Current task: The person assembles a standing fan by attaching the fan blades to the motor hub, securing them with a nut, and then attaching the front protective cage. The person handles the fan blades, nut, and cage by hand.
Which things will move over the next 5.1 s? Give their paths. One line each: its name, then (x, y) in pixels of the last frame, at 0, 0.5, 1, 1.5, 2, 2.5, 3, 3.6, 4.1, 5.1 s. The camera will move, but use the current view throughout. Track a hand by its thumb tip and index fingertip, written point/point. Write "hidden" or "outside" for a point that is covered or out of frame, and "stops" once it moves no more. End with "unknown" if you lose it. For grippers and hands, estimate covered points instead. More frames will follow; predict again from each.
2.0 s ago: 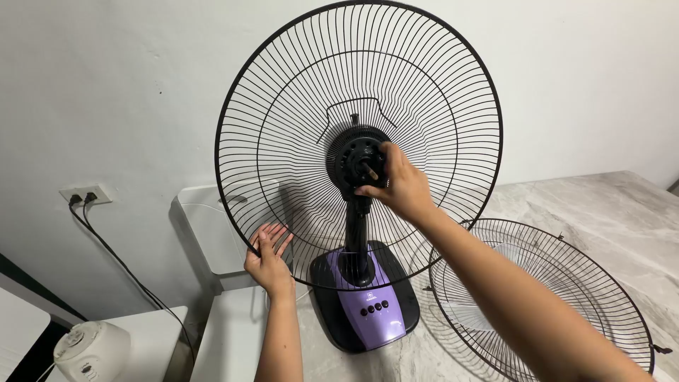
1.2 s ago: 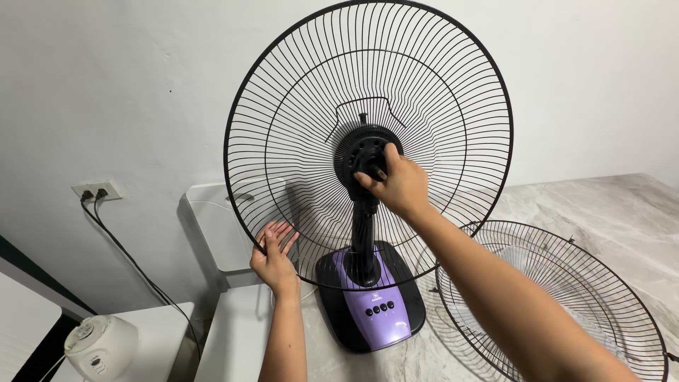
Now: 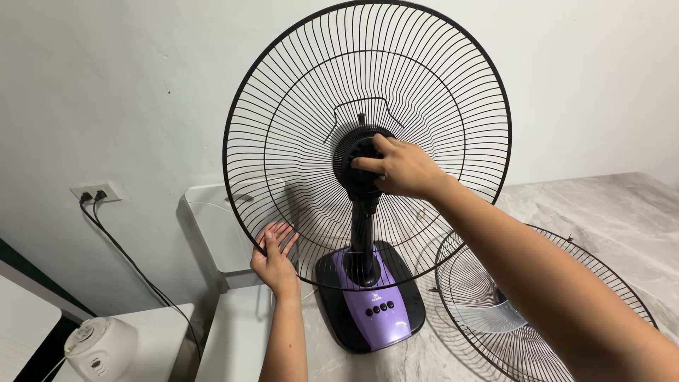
right hand: (380, 184)/(353, 165) (354, 169)/(383, 153) (372, 193)/(392, 155) (380, 183)/(360, 159) (356, 170)/(380, 152) (356, 182)/(385, 164) (384, 178)/(363, 152) (356, 178)/(390, 162) (353, 169)/(391, 175) (373, 187)/(375, 153)

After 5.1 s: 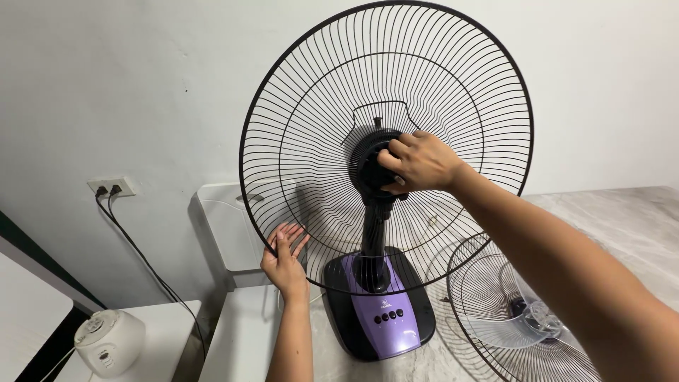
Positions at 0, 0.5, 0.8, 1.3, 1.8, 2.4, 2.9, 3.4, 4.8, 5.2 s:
left hand: (278, 232)/(286, 224) (281, 232)/(288, 224) (278, 232)/(286, 223) (278, 232)/(285, 223) (278, 232)/(285, 224) (281, 236)/(288, 226) (317, 268)/(315, 256) (333, 286)/(337, 275) (334, 286)/(336, 275) (320, 282)/(313, 279)
right hand: (386, 191)/(389, 156) (376, 185)/(398, 161) (369, 174)/(399, 159) (367, 170)/(399, 167) (369, 167)/(397, 169) (367, 175)/(401, 169) (395, 199)/(390, 152) (379, 193)/(371, 158) (371, 191)/(376, 155) (388, 196)/(401, 158)

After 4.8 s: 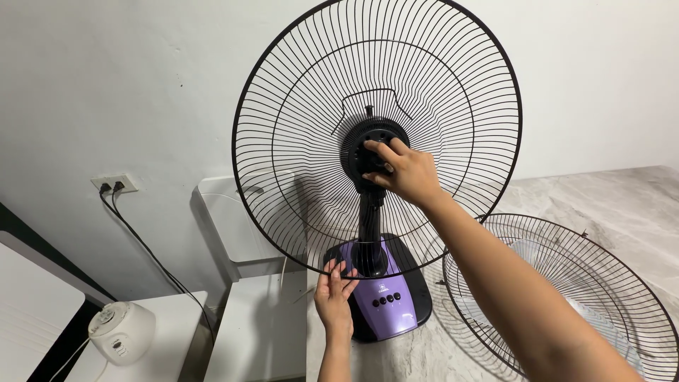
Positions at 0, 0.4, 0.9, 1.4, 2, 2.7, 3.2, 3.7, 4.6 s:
left hand: (334, 271)/(336, 261) (320, 267)/(314, 264) (369, 199)/(367, 172) (368, 198)/(390, 159) (366, 233)/(383, 189) (408, 252)/(397, 208) (529, 345)/(528, 313) (531, 363)/(522, 338) (511, 334)/(495, 300)
right hand: (366, 178)/(370, 142) (383, 182)/(395, 145) (408, 194)/(396, 166) (406, 204)/(393, 176) (416, 234)/(412, 196) (444, 256)/(436, 228) (551, 324)/(554, 293) (538, 330)/(543, 307) (545, 332)/(545, 310)

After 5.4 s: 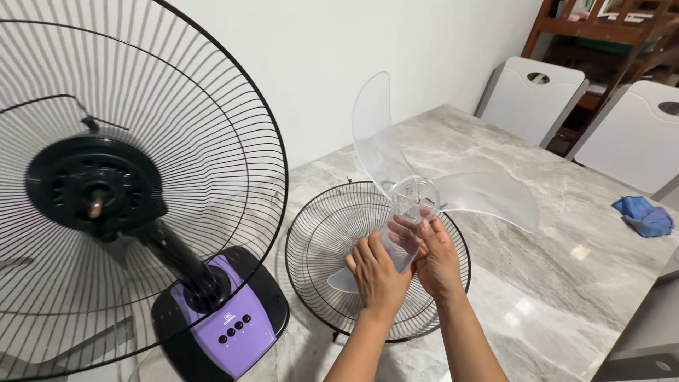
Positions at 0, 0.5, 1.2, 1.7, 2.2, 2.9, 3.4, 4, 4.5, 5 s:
clear three-blade fan propeller: (415, 199) (386, 204) (299, 209) (298, 211) (292, 217) (255, 212) (231, 208) (216, 216) (219, 219) (198, 226)
left hand: (410, 255)/(379, 234) (380, 287)/(342, 245) (117, 269)/(101, 215) (103, 262)/(102, 210) (129, 268)/(122, 221) (124, 261)/(115, 218) (169, 291)/(172, 253) (204, 290)/(202, 244) (204, 290)/(207, 245) (168, 287)/(161, 251)
right hand: (425, 222)/(416, 210) (398, 221)/(388, 220) (305, 234)/(296, 226) (304, 236)/(297, 224) (300, 241)/(289, 230) (260, 238)/(249, 225) (244, 232)/(232, 223) (231, 240)/(220, 232) (228, 251)/(187, 259) (195, 256)/(150, 252)

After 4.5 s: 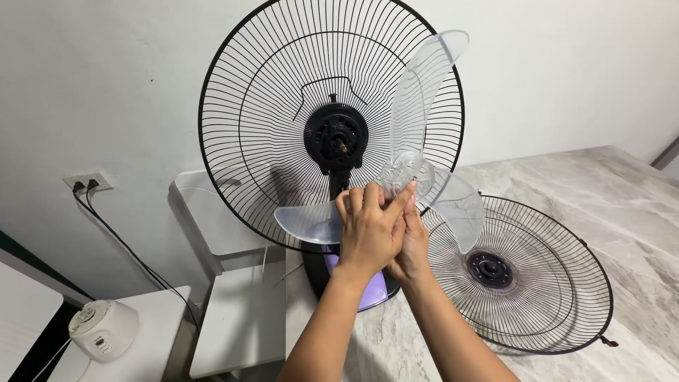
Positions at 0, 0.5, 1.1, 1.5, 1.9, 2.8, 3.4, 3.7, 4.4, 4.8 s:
clear three-blade fan propeller: (408, 175) (396, 175) (365, 167) (353, 162) (346, 159) (346, 160) (345, 162) (351, 170) (371, 188) (371, 189)
left hand: (400, 213)/(417, 183) (387, 201)/(393, 177) (363, 170)/(341, 153) (348, 163)/(326, 144) (333, 158)/(311, 136) (352, 203)/(346, 170) (350, 204)/(347, 172) (347, 205)/(344, 174) (331, 177)/(329, 150) (333, 172)/(336, 148)
right hand: (412, 197)/(383, 195) (392, 193)/(367, 182) (367, 208)/(350, 200) (377, 182)/(387, 153) (366, 170)/(370, 147) (365, 174)/(370, 151) (363, 175)/(369, 152) (367, 182)/(371, 160) (384, 200)/(392, 181) (383, 199)/(391, 180)

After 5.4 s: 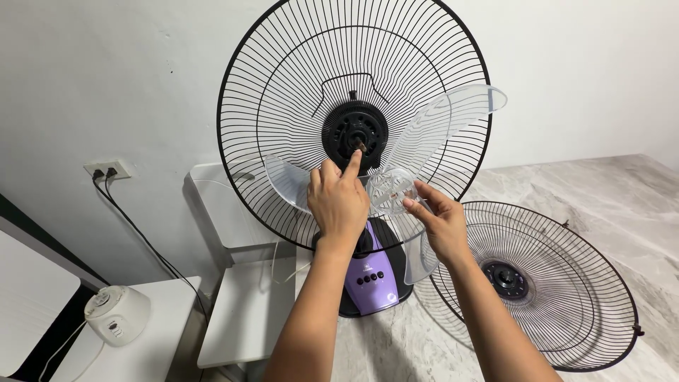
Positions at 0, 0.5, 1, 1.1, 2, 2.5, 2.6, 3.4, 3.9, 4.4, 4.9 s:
clear three-blade fan propeller: (394, 190) (387, 180) (381, 171) (380, 170) (373, 164) (371, 159) (371, 158) (367, 157) (368, 156) (369, 153) (368, 151)
left hand: (355, 179)/(359, 153) (386, 178)/(361, 154) (315, 225)/(317, 222) (330, 222)/(334, 221) (358, 153)/(368, 155) (356, 159)/(366, 159) (356, 159)/(366, 158) (349, 156)/(362, 155) (347, 184)/(352, 176) (362, 165)/(348, 165) (362, 161)/(348, 161)
right hand: (406, 202)/(414, 182) (402, 192)/(408, 171) (399, 183)/(404, 161) (398, 183)/(402, 161) (388, 175)/(390, 155) (386, 169)/(391, 149) (387, 168)/(393, 147) (384, 166)/(386, 146) stops

